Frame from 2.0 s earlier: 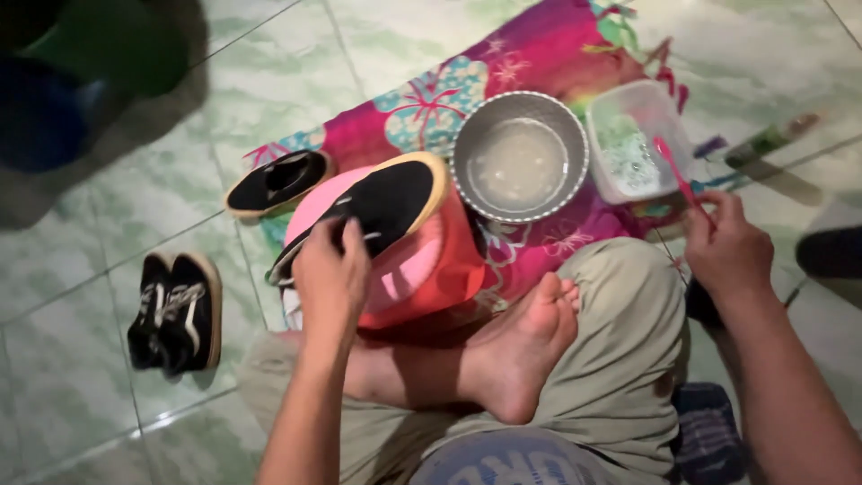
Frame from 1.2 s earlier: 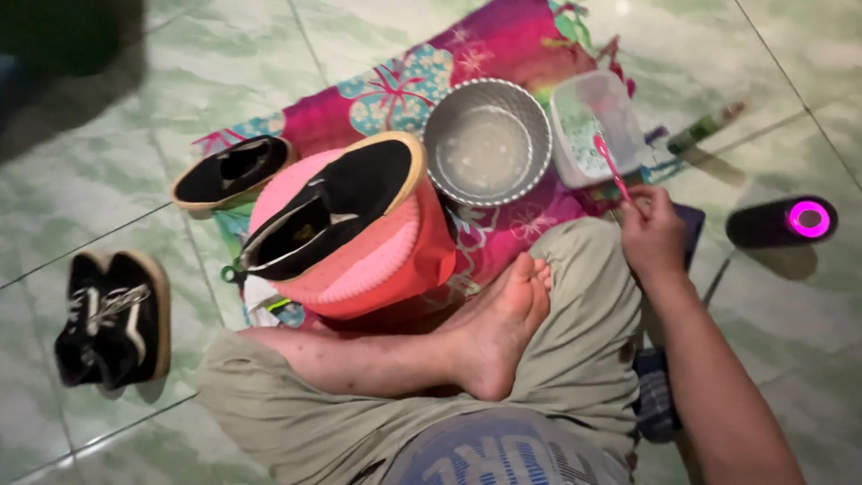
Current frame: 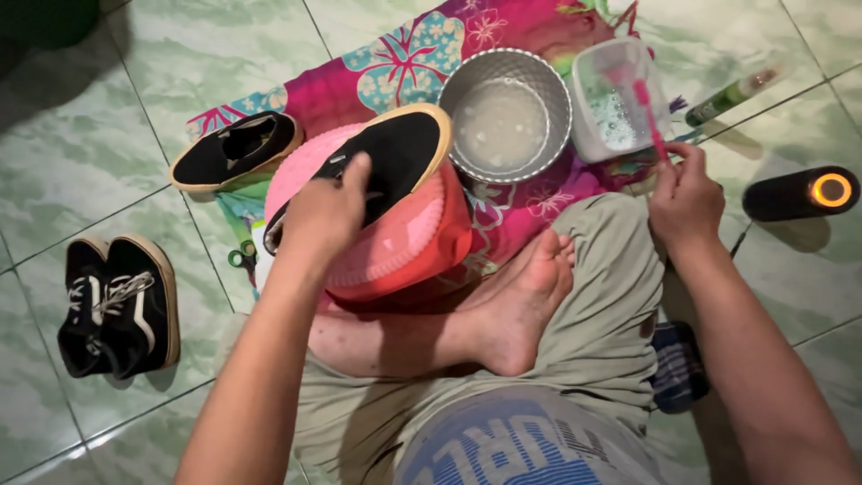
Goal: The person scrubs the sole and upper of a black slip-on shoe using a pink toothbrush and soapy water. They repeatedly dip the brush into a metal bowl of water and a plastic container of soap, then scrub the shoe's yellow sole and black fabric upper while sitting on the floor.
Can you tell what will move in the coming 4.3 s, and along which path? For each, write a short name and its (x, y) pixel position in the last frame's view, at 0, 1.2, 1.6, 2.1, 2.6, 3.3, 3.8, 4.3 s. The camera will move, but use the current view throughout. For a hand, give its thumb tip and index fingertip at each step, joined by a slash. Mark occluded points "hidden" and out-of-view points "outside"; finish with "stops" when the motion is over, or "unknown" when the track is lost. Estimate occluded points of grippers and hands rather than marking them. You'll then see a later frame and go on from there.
black slip-on shoe with yellow sole: (373, 175) (366, 163) (371, 162) (367, 165) (357, 184) (314, 202) (311, 216) (312, 220)
pink toothbrush: (655, 131) (537, 162) (398, 195) (415, 189) (452, 74) (459, 135) (363, 199) (347, 224)
left hand: (365, 157)/(356, 210) (346, 176)/(343, 178) (300, 159)/(362, 153) (298, 166)/(364, 158) (271, 192)/(333, 210) (200, 204)/(309, 146) (165, 228)/(298, 160) (159, 237)/(290, 160)
right hand: (663, 166)/(665, 153) (552, 203)/(555, 177) (430, 211)/(415, 196) (450, 206)/(435, 194) (422, 117)/(428, 118) (456, 177)/(460, 148) (418, 231)/(386, 232) (403, 247)/(372, 250)

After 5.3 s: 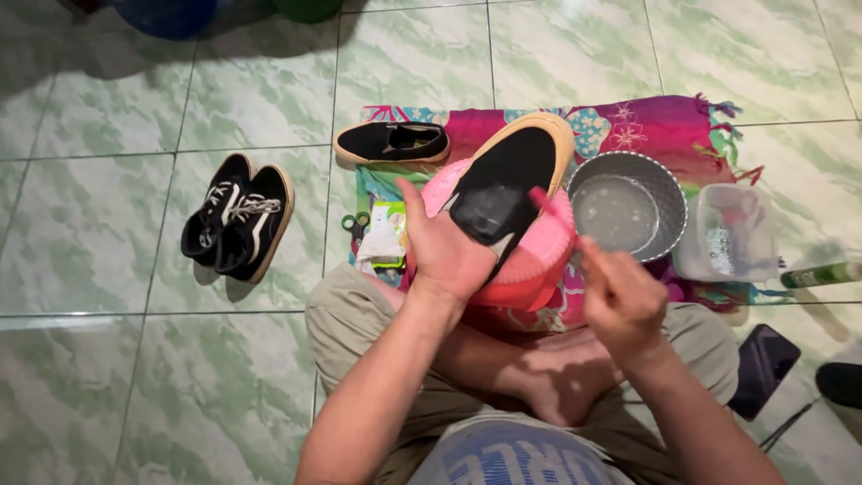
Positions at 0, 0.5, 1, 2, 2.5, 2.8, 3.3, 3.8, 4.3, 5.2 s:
black slip-on shoe with yellow sole: (488, 202) (491, 205) (492, 214) (493, 220) (498, 217) (501, 212) (504, 214) (517, 212) (522, 215) (516, 226)
pink toothbrush: (566, 225) (540, 255) (545, 261) (595, 216) (567, 241) (534, 288) (517, 272) (513, 266) (574, 261) (532, 262)
left hand: (394, 178)/(493, 158) (400, 180)/(494, 162) (405, 178)/(503, 161) (425, 180)/(523, 172) (430, 187)/(534, 180) (419, 189)/(521, 170) (410, 187)/(509, 168) (413, 191)/(512, 171) (416, 189)/(516, 168) (434, 218)/(540, 204)
right hand: (586, 264)/(571, 250) (592, 265)/(571, 258) (592, 272)/(572, 269) (615, 256)/(602, 240) (589, 293)/(574, 267) (572, 329)/(554, 303) (562, 310)/(539, 288) (568, 306)/(540, 281) (604, 308)/(594, 272) (594, 300)/(563, 267)

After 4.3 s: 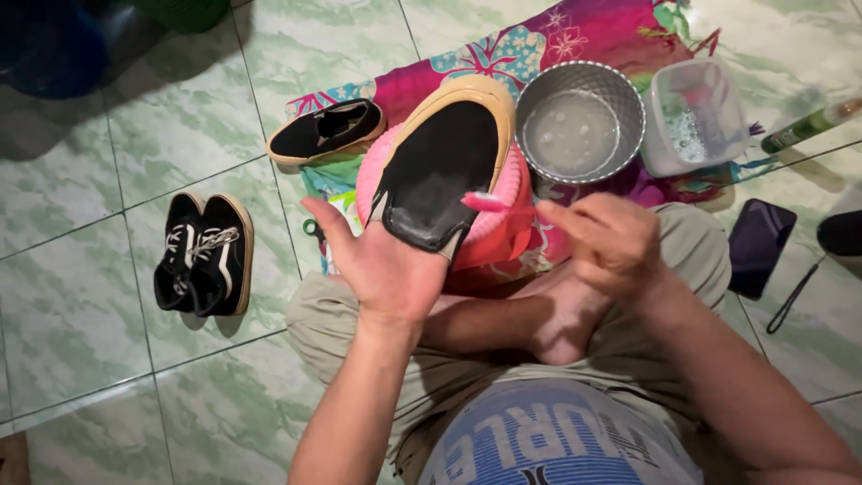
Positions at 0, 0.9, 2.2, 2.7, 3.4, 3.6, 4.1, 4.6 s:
black slip-on shoe with yellow sole: (434, 186) (430, 200) (422, 214) (421, 211) (433, 207) (430, 208) (434, 210) (414, 209)
pink toothbrush: (516, 210) (464, 229) (458, 220) (479, 196) (456, 227) (496, 196) (496, 174) (456, 205)
left hand: (309, 197)/(413, 137) (338, 221)/(449, 168) (370, 238)/(434, 197) (373, 242)/(446, 189) (324, 222)/(449, 178) (316, 220)/(442, 170) (324, 219)/(445, 168) (344, 210)/(436, 181)
right hand: (559, 249)/(538, 216) (538, 248)/(494, 225) (530, 241)/(490, 222) (542, 229)/(502, 210) (524, 256)/(491, 231) (549, 240)/(515, 211) (549, 233)/(512, 206) (523, 240)/(484, 214)

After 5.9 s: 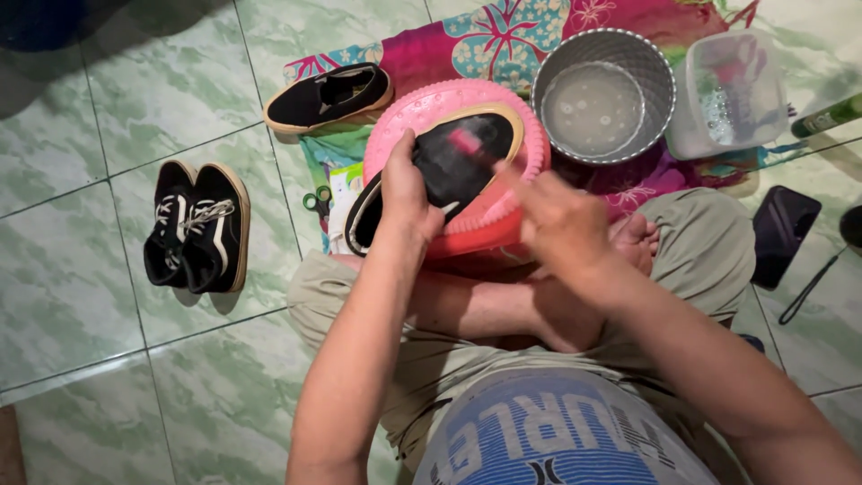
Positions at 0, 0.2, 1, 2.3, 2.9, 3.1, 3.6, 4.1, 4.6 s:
pink toothbrush: (489, 160) (510, 138) (459, 194) (475, 213) (489, 203) (486, 203) (527, 172) (534, 157) (531, 159)
left hand: (412, 126)/(433, 135) (414, 127)/(437, 138) (370, 112)/(451, 117) (351, 128)/(449, 126) (356, 117)/(448, 115) (352, 112)/(443, 113) (437, 123)/(451, 134) (428, 119)/(445, 131) (418, 114)/(453, 127)
right hand: (537, 202)/(501, 175) (551, 193)/(518, 165) (512, 220)/(477, 198) (523, 233)/(494, 223) (535, 232)/(506, 210) (537, 234)/(505, 212) (575, 209)/(540, 179) (585, 192)/(547, 168) (590, 195)/(543, 169)

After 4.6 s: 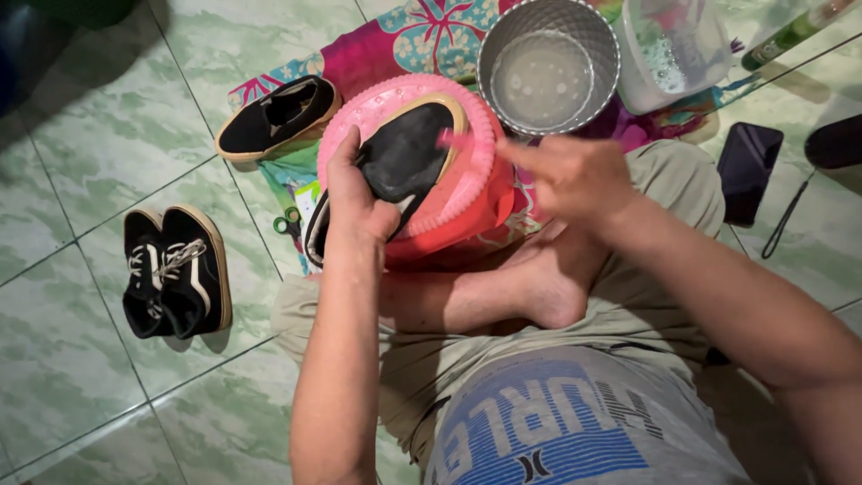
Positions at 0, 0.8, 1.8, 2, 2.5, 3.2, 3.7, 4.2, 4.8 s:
black slip-on shoe with yellow sole: (391, 172) (388, 172) (394, 172) (395, 171) (397, 173) (397, 168) (392, 167) (399, 182) (394, 199)
pink toothbrush: (482, 145) (421, 184) (486, 137) (460, 106) (474, 118) (472, 143) (452, 191) (427, 180) (484, 154)
left hand: (359, 122)/(398, 127) (340, 120)/(396, 124) (347, 134)/(393, 134) (344, 135)/(389, 136) (338, 140)/(391, 136) (335, 143)/(388, 141) (328, 139)/(384, 138) (447, 205)/(445, 208) (435, 208)/(432, 219)
right hand: (547, 170)/(495, 153) (477, 206)/(444, 193) (530, 171)/(493, 146) (504, 142)/(468, 118) (513, 148)/(486, 128) (505, 179)/(487, 159) (494, 212)/(469, 196) (483, 198)/(452, 185) (544, 161)/(494, 144)

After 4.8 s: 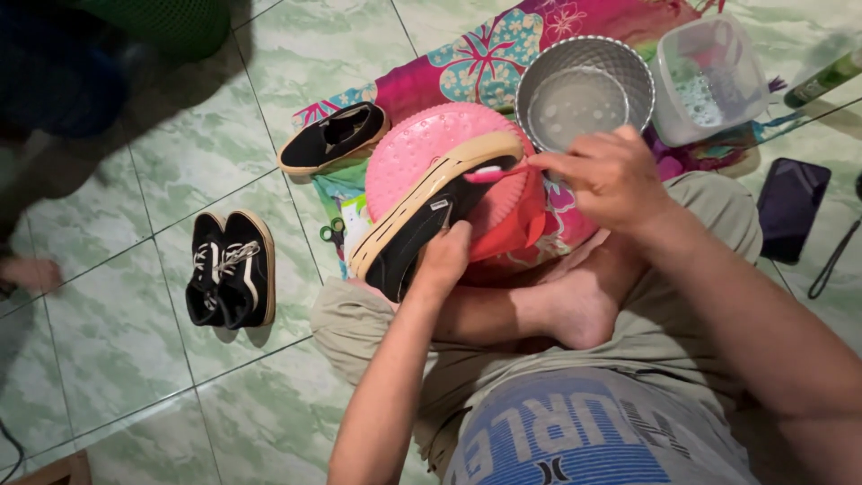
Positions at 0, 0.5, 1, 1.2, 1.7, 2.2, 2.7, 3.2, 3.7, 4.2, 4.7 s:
black slip-on shoe with yellow sole: (428, 212) (425, 208) (424, 210) (427, 207) (420, 202) (415, 189) (424, 188) stops
pink toothbrush: (512, 171) (477, 182) (458, 191) (506, 161) (535, 147) (488, 155) (444, 180) (457, 175) (512, 165) (535, 164) (472, 171)
left hand: (466, 220)/(463, 232) (460, 197)/(453, 215) (463, 199)/(458, 215) (463, 190)/(461, 205) (451, 212)/(449, 219) (446, 206)/(438, 201) (378, 168)/(438, 175) (383, 174)/(461, 166) (384, 177)/(450, 165) (381, 180)/(449, 167) (378, 165)/(462, 165)
right hand: (568, 179)/(521, 162) (539, 174)/(499, 168) (519, 176)/(478, 177) (560, 160)/(523, 154) (578, 145)/(550, 141) (540, 158)/(506, 145) (501, 201)/(459, 181) (512, 195)/(475, 176) (556, 189)/(528, 166) (573, 186)/(545, 167) (511, 196)/(485, 181)

